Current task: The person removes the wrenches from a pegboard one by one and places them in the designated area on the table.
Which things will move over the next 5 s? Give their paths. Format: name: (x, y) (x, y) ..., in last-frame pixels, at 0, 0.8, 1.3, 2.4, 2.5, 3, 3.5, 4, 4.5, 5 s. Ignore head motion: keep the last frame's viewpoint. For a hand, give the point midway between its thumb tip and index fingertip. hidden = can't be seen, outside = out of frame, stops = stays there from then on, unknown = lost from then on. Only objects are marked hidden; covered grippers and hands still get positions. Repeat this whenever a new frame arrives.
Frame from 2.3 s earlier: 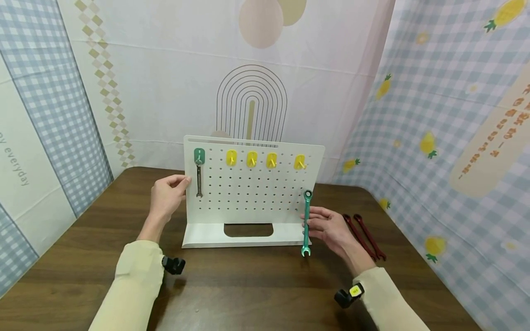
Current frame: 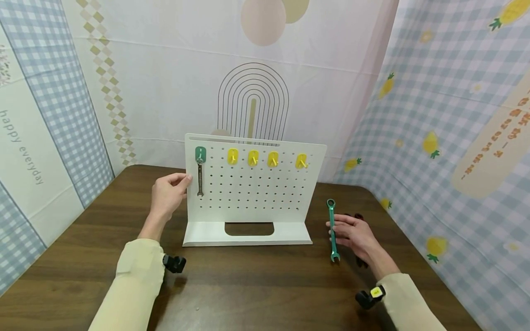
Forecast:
green combination wrench: (333, 231) (339, 237) (340, 238) stops
right hand: (331, 219) (338, 226) (339, 228) (339, 231) (339, 231) (340, 232) (340, 233) (345, 232) (346, 226) (321, 211)

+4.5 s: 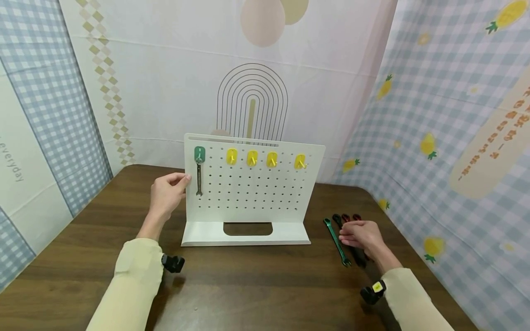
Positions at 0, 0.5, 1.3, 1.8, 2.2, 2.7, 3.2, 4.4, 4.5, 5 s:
right hand: (345, 226) (319, 211) (293, 202) (280, 197) (270, 196) (257, 193) (252, 191) (233, 185) (232, 185) (223, 181)

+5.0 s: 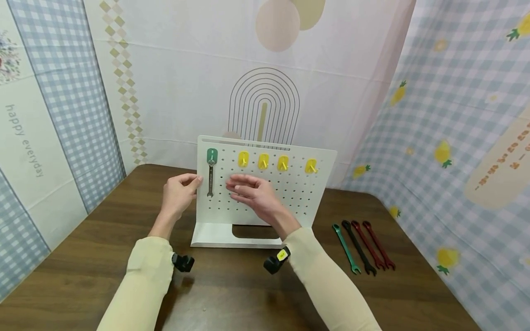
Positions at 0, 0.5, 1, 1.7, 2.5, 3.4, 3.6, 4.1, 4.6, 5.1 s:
small silver combination wrench: (211, 178) (211, 178) (211, 178) (208, 184) (206, 184) (222, 195) (230, 199) (246, 205) (260, 208) (274, 211)
right hand: (234, 183) (224, 179) (216, 176) (208, 175) (207, 173) (223, 183) (229, 187) (246, 195) (260, 198) (274, 200)

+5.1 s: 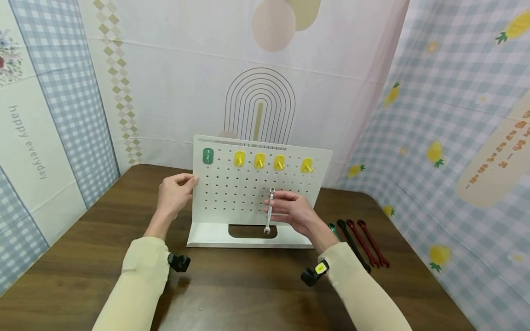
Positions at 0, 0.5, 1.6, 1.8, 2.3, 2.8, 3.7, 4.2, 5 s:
small silver combination wrench: (270, 211) (277, 213) (294, 215) (299, 219) (304, 220) (317, 223) (324, 237) (322, 240) (318, 242)
right hand: (270, 200) (278, 201) (295, 204) (299, 206) (304, 208) (317, 211) (323, 224) (322, 229) (341, 226)

